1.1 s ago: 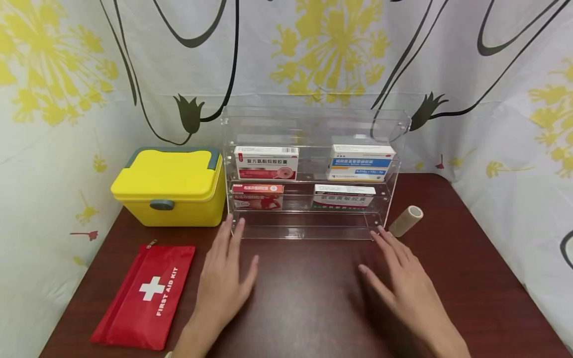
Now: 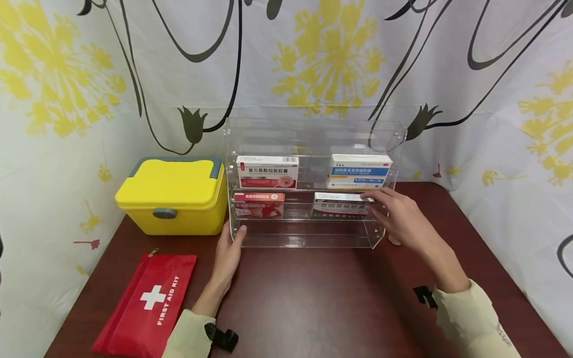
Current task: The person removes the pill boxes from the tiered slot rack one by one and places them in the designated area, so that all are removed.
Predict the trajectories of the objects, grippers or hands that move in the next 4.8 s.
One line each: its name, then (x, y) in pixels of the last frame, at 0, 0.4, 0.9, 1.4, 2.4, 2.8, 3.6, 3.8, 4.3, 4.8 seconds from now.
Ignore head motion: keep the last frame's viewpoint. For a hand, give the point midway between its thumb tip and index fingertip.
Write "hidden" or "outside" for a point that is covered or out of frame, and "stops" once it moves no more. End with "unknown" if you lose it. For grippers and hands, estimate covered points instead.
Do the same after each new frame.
white, green and magenta medicine box: (342, 205) (342, 206) (342, 206) (342, 206) (351, 192) (354, 191) (354, 275) (355, 282) (353, 276) (351, 276)
right hand: (371, 204) (374, 203) (375, 202) (375, 200) (389, 185) (392, 184) (387, 256) (387, 262) (380, 261) (377, 260)

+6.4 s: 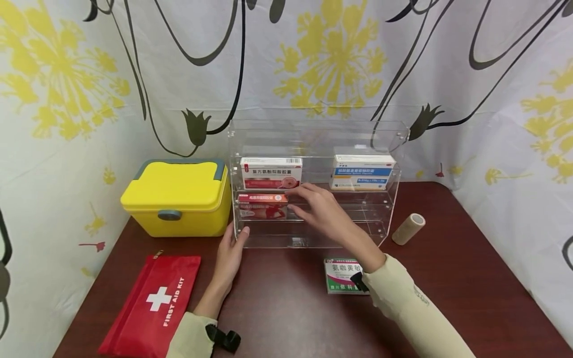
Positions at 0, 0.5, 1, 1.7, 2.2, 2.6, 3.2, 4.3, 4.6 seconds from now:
red and orange medicine box: (262, 206) (262, 207) (263, 206) (270, 181) (274, 208) (276, 239) (277, 281) (272, 280) (272, 281)
right hand: (291, 200) (286, 200) (288, 198) (302, 175) (308, 196) (308, 226) (303, 264) (295, 263) (319, 239)

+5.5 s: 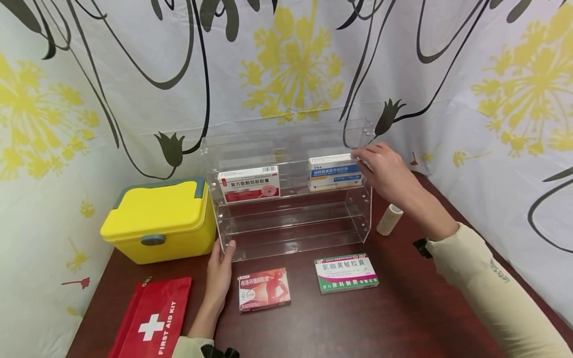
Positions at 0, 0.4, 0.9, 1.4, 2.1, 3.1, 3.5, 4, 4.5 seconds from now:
white and blue medicine box: (337, 172) (335, 172) (334, 173) (333, 174) (335, 165) (341, 144) (344, 201) (362, 307) (364, 320)
right hand: (360, 161) (360, 162) (360, 161) (360, 161) (363, 151) (377, 132) (381, 186) (386, 279) (382, 295)

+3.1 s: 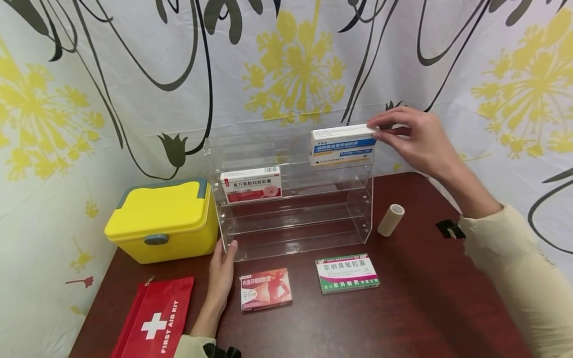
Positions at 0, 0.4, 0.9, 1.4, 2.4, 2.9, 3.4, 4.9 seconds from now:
white and blue medicine box: (343, 145) (346, 201) (364, 306) (365, 320) stops
right hand: (378, 134) (381, 187) (387, 279) (383, 294) (380, 295) (385, 269) (323, 188) (273, 173)

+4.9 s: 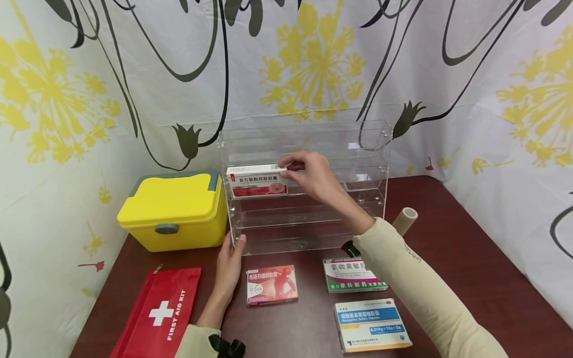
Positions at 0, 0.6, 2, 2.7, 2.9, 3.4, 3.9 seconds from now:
white medicine box with red stripe: (258, 181) (257, 181) (258, 155) (271, 244) (278, 279) (284, 331) (281, 334)
right hand: (285, 170) (286, 170) (293, 142) (305, 226) (308, 257) (311, 305) (308, 312)

